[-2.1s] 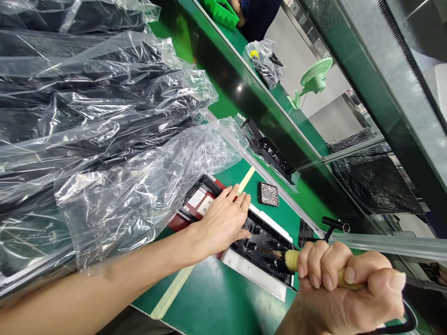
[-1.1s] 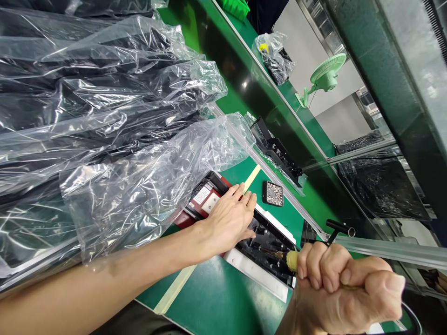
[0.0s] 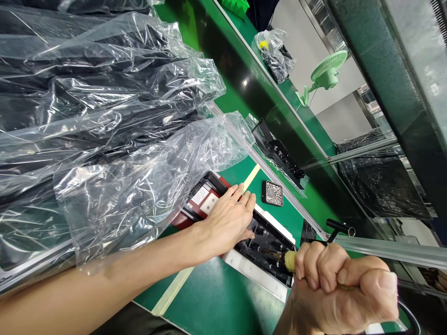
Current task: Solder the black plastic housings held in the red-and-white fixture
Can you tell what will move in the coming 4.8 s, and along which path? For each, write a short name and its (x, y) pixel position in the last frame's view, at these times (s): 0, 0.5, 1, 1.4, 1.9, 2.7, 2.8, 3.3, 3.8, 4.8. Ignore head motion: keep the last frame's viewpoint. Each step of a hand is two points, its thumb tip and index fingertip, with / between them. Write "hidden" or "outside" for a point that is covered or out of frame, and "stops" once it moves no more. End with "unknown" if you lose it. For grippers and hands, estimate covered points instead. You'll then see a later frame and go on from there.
soldering iron with yellow handle: (309, 267) (309, 268) (310, 269) (312, 271) (320, 275) (325, 254) (324, 253) (315, 246) (330, 246) (337, 243)
left hand: (253, 236)/(254, 196) (253, 236)/(254, 197) (252, 235)/(254, 198) (251, 235)/(254, 197) (251, 236)/(254, 198) (252, 236)/(253, 197) (252, 236)/(253, 197) (252, 236)/(254, 197) (249, 233)/(255, 197) (348, 224)/(320, 226)
right hand: (369, 271)/(348, 290) (367, 269)/(347, 290) (366, 272)/(350, 295) (380, 295)/(358, 307) (412, 313)/(375, 316) (373, 257)/(373, 275) (372, 254)/(370, 273) (366, 241)/(354, 261) (378, 230)/(351, 251) (374, 231)/(338, 235)

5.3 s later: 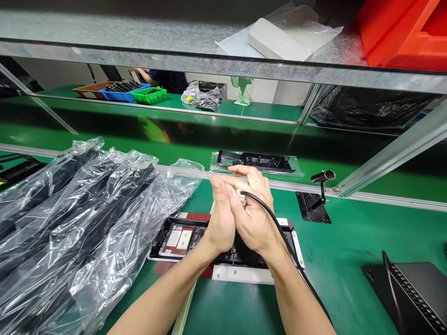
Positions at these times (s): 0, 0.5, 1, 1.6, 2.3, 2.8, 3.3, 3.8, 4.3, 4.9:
soldering iron with yellow handle: (242, 206) (239, 205) (241, 204) (235, 207) stops
left hand: (217, 177)/(251, 185) (215, 181)/(246, 199) (227, 177)/(252, 193) (220, 184)/(240, 208) (220, 185)/(222, 206) (221, 184)/(239, 206) (223, 183)/(237, 206) (220, 183)/(236, 206) (221, 183)/(234, 207) (223, 183)/(238, 205)
right hand: (227, 187)/(217, 180) (222, 191)/(212, 193) (225, 190)/(215, 176) (229, 189)/(219, 206) stops

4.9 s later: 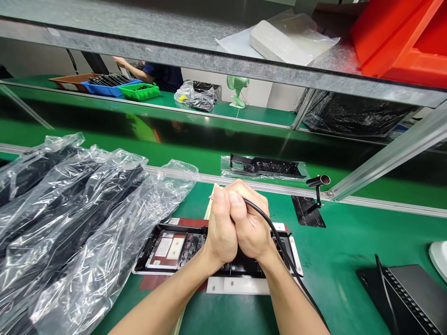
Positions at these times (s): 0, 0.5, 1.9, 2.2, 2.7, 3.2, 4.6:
left hand: (223, 188)/(237, 211) (223, 189)/(238, 212) (222, 189)/(240, 209) (223, 188)/(237, 206) (226, 189)/(235, 201) (231, 198)/(235, 184) (228, 191)/(240, 202)

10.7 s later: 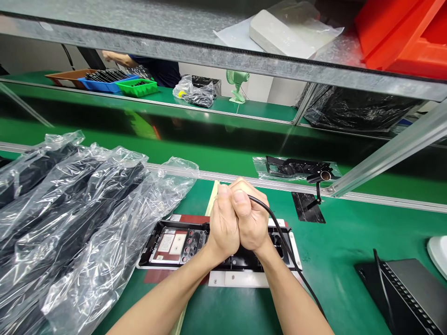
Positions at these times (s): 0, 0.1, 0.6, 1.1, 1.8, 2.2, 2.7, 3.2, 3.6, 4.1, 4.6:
soldering iron with yellow handle: (238, 212) (238, 212) (238, 213) (237, 214) (233, 216) (233, 215) (224, 221) stops
left hand: (228, 190)/(238, 202) (228, 190)/(238, 203) (227, 189)/(238, 202) (226, 190)/(241, 201) (216, 193)/(245, 201) (211, 217)/(209, 223) (221, 236)/(219, 221) (222, 236)/(219, 219) stops
right hand: (235, 191)/(231, 212) (235, 191)/(232, 212) (233, 193)/(230, 212) (232, 192)/(231, 211) (236, 191)/(217, 207) (250, 186)/(235, 207) (250, 190)/(230, 214) (256, 191)/(229, 215) (256, 192)/(230, 216) (261, 194)/(231, 216) (260, 196)/(230, 217)

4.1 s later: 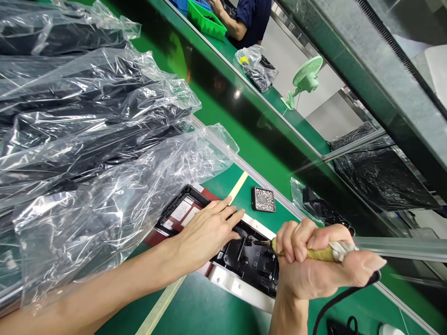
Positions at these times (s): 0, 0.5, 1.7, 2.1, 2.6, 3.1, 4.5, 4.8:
right hand: (390, 260)/(315, 250) (401, 268)/(314, 251) (385, 256)/(316, 257) (387, 256)/(315, 254) (382, 254)/(314, 252) (370, 250)/(314, 252) (400, 270)/(313, 251) (397, 265)/(314, 251)

